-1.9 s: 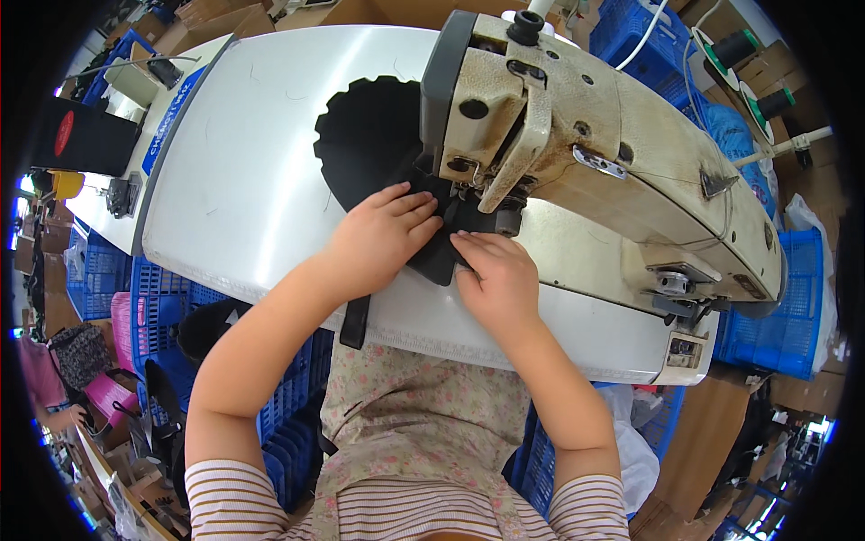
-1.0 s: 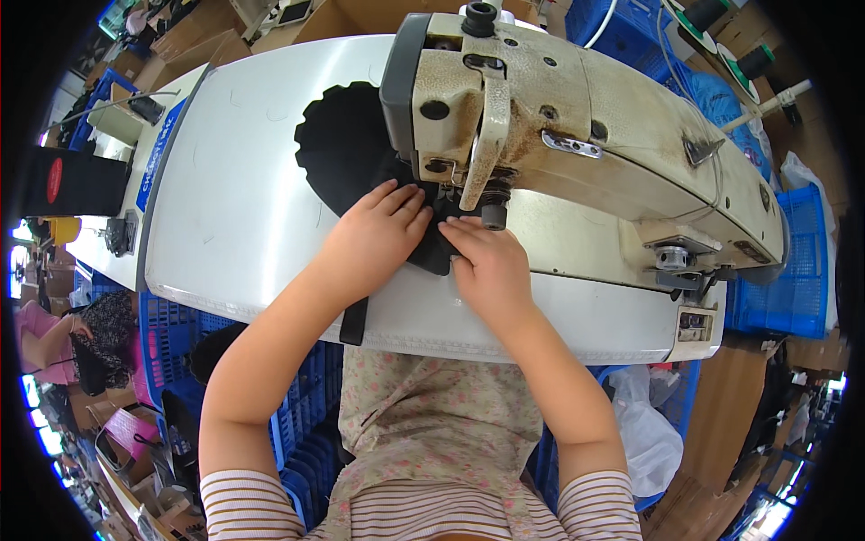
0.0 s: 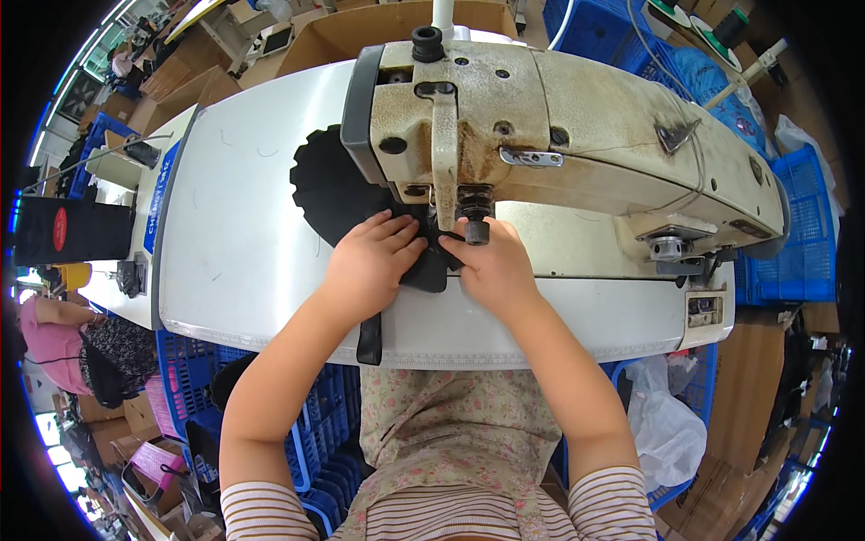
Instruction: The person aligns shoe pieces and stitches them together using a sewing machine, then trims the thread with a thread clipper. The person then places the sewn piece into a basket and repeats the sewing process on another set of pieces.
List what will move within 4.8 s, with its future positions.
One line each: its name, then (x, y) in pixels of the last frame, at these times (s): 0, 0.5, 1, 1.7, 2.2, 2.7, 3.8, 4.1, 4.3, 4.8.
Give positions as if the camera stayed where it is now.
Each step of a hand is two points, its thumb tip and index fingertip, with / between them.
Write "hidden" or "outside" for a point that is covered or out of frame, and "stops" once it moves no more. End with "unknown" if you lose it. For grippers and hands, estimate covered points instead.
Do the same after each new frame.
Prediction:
black scalloped shoe upper with strap: (351, 199) (347, 203) (351, 208) (362, 216) (359, 216) (352, 197) (349, 172) (351, 185) (348, 192) (338, 188)
left hand: (389, 269)/(420, 238) (401, 270)/(422, 241) (418, 263)/(429, 234) (436, 252)/(433, 225) (435, 251)/(430, 228) (411, 261)/(424, 228) (387, 234)/(420, 209) (420, 266)/(428, 240) (434, 271)/(438, 245) (365, 240)/(409, 214)
right hand: (467, 261)/(447, 246) (460, 261)/(448, 251) (475, 248)/(458, 234) (490, 228)/(473, 216) (489, 227)/(469, 216) (484, 251)/(473, 243) (476, 239)/(467, 230) (473, 240)/(462, 229) (469, 238)/(452, 222) (474, 241)/(448, 223)

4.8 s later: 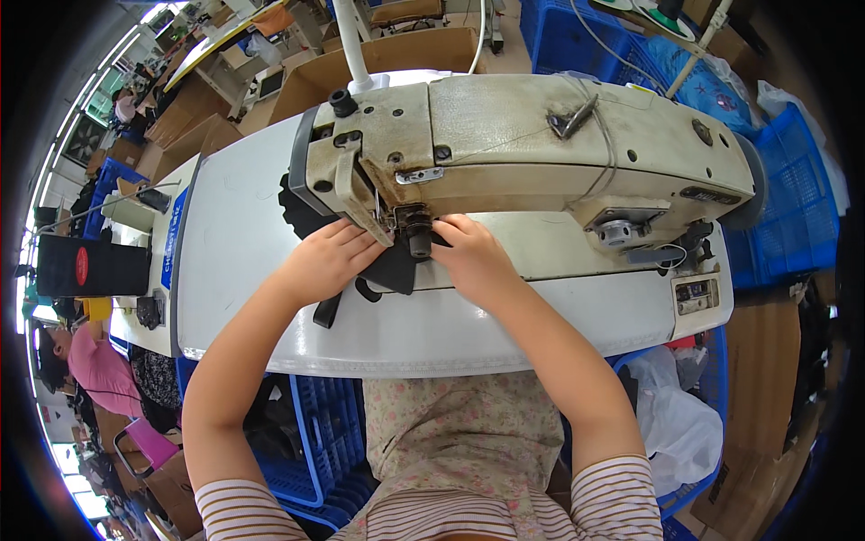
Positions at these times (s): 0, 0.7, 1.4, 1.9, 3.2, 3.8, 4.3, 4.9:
black scalloped shoe upper with strap: (324, 220) (333, 242) (339, 248) (344, 244) (331, 221) (334, 210) (343, 205) (340, 214)
left hand: (352, 264)/(387, 238) (399, 292)/(400, 281) (388, 299)/(400, 263) (390, 297)/(400, 264) (384, 256)/(390, 246) (382, 249)/(390, 242) (386, 251)/(393, 242) (420, 268)/(421, 262)
right hand: (451, 257)/(425, 243) (444, 256)/(421, 241) (455, 261)/(429, 251) (458, 260)/(434, 252) (461, 245)/(449, 234) (458, 244)/(449, 238) (461, 239)/(456, 236) (470, 208)/(460, 204)

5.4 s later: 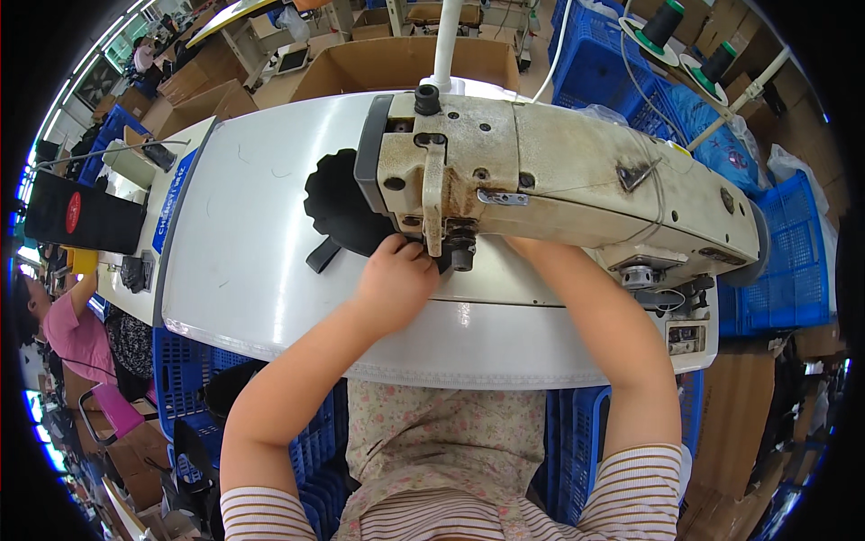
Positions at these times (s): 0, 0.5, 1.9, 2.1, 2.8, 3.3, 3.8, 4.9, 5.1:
black scalloped shoe upper with strap: (353, 211) (408, 237) (492, 248) (494, 249) (495, 249) stops
left hand: (421, 279)/(424, 273) (411, 284)/(407, 277) (409, 273)/(416, 254) (410, 273)/(417, 254) (410, 273)/(417, 256) (407, 270)/(418, 256) (407, 268)/(418, 253) (405, 246)/(414, 233) (404, 247)/(409, 238)
right hand: (485, 200)/(475, 189) (482, 253)/(471, 226) (484, 293)/(458, 252) (486, 291)/(460, 253) (488, 293)/(459, 256) (484, 290)/(458, 252) (476, 289)/(456, 259) (469, 271)/(453, 242) (467, 273)/(453, 241)

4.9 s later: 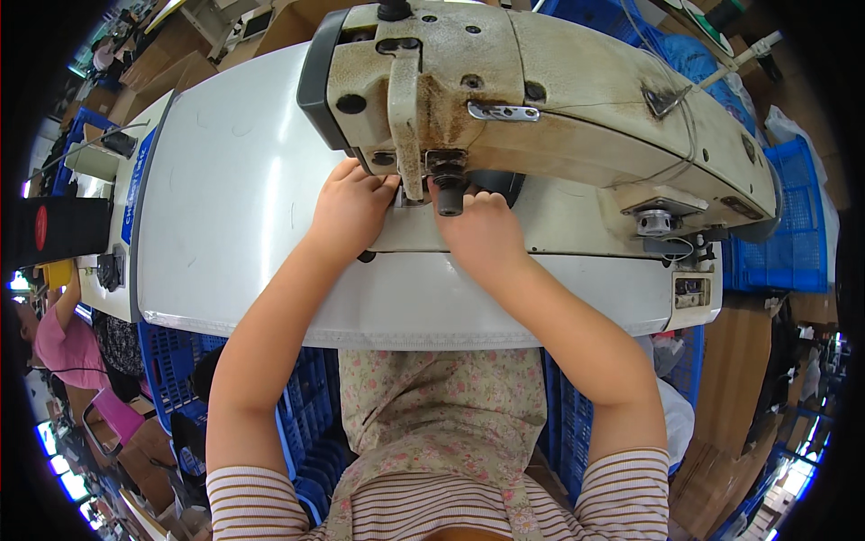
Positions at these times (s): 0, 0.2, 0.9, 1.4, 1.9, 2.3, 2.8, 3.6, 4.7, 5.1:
black scalloped shoe upper with strap: (489, 183) (489, 184) (489, 183) (448, 178) (242, 165) (249, 212) (259, 206) (204, 310) stops
black thread clipper: (691, 287) (691, 287) (691, 287) (691, 287) (676, 285) (520, 280) (358, 226) (333, 264) (288, 265) (301, 295)
left hand: (384, 194)/(393, 179) (383, 195)/(389, 185) (382, 194)/(383, 190) (368, 181)/(371, 170) (331, 200)/(328, 194) (308, 257)/(307, 244) (325, 247)/(323, 218) (272, 368)/(281, 329) (281, 367)/(287, 330) (279, 368)/(288, 331)
right hand: (459, 217)/(438, 186) (456, 220)/(438, 185) (454, 220)/(435, 185) (583, 318)/(580, 297) (681, 295)/(683, 285) (525, 292)/(518, 265) (371, 230)/(365, 208) (323, 284)/(317, 239) (286, 268)/(283, 247) (287, 301)/(282, 256)

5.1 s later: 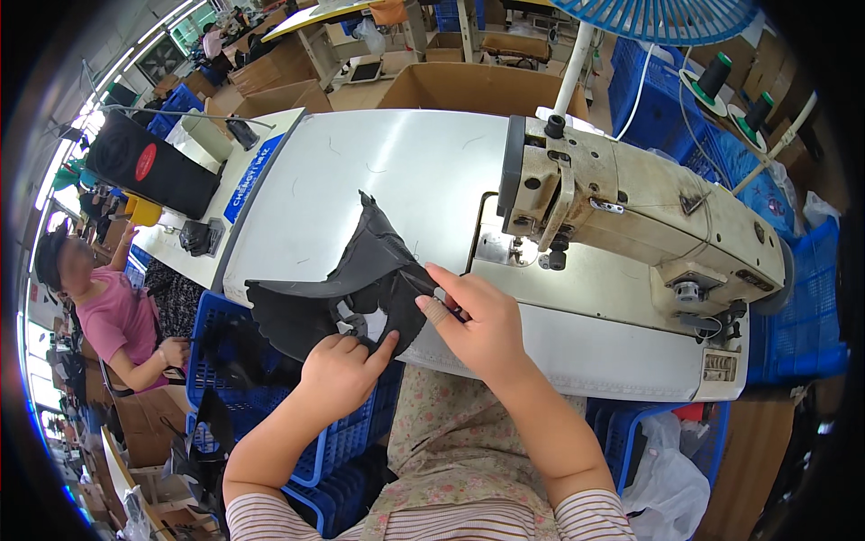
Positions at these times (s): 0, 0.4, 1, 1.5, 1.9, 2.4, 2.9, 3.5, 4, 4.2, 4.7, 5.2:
black scalloped shoe upper with strap: (349, 291) (339, 294) (270, 428) (261, 416) (261, 416) (261, 416) (261, 416) hidden hidden hidden hidden hidden
black thread clipper: (443, 298) (438, 289) (487, 281) (497, 280) (497, 288) (484, 293) (480, 288) (662, 352) (720, 362) stops
black scalloped shoe upper with strap: hidden hidden (207, 446) (211, 415) (187, 401) (192, 419) (177, 415) (221, 326) (379, 376) (444, 389) (492, 400) (503, 376)
left hand: (372, 366)/(394, 335) (374, 367)/(393, 334) (304, 425)/(306, 429) (242, 413)/(229, 416) (191, 426)/(193, 427) (226, 427)/(215, 425) (168, 429)/(166, 424) (166, 331)/(155, 301) (302, 351)/(303, 341) (359, 386)/(353, 357) (382, 399)/(382, 382) (479, 298)/(466, 300)
right hand: (423, 302)/(430, 268) (432, 298)/(440, 262) (487, 281)/(490, 260) (495, 282)/(501, 260) (490, 288)/(493, 266) (487, 297)/(490, 274) (482, 289)/(486, 266) (657, 355)/(659, 340) (675, 416)/(680, 411) (621, 452)/(640, 443) (619, 455)/(638, 450) (626, 455)/(638, 453)

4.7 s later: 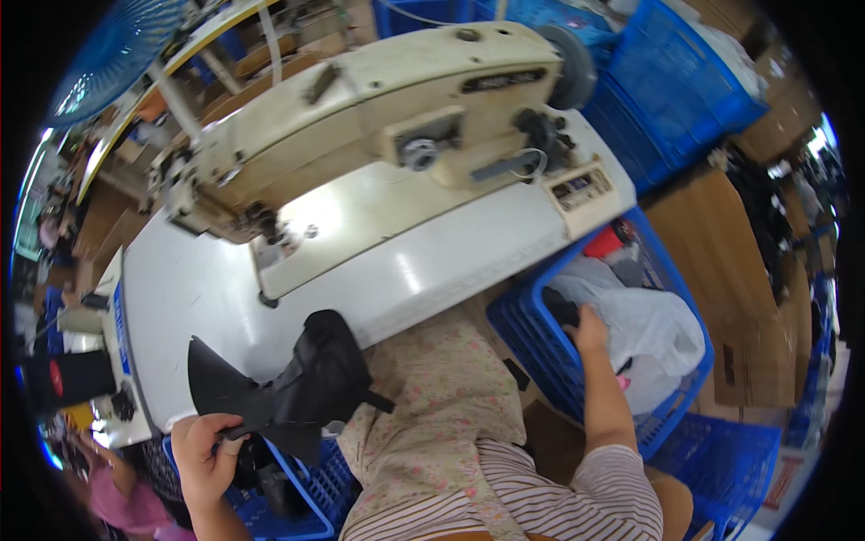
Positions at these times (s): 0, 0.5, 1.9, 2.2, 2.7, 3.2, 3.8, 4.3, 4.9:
black scalloped shoe upper with strap: (291, 388) (304, 360) (288, 419) (313, 384) (290, 366) (282, 347) (281, 341) stops
small flat black shoe panel: (561, 307) (564, 309) (378, 416) (393, 377) (389, 357) (346, 243) (340, 238) stops
left hand: (237, 434)/(228, 421) (263, 309)/(260, 316) (274, 317)/(273, 322) (308, 322)/(300, 291) (298, 336)/(309, 296) (295, 321)/(302, 285) (294, 328)/(301, 291) stops
right hand: (565, 330)/(580, 313) (574, 325)/(584, 316) (365, 394)/(343, 393) (386, 345)/(366, 349) (387, 337)/(381, 338) (331, 283)/(318, 258) (332, 293)/(316, 275) stops

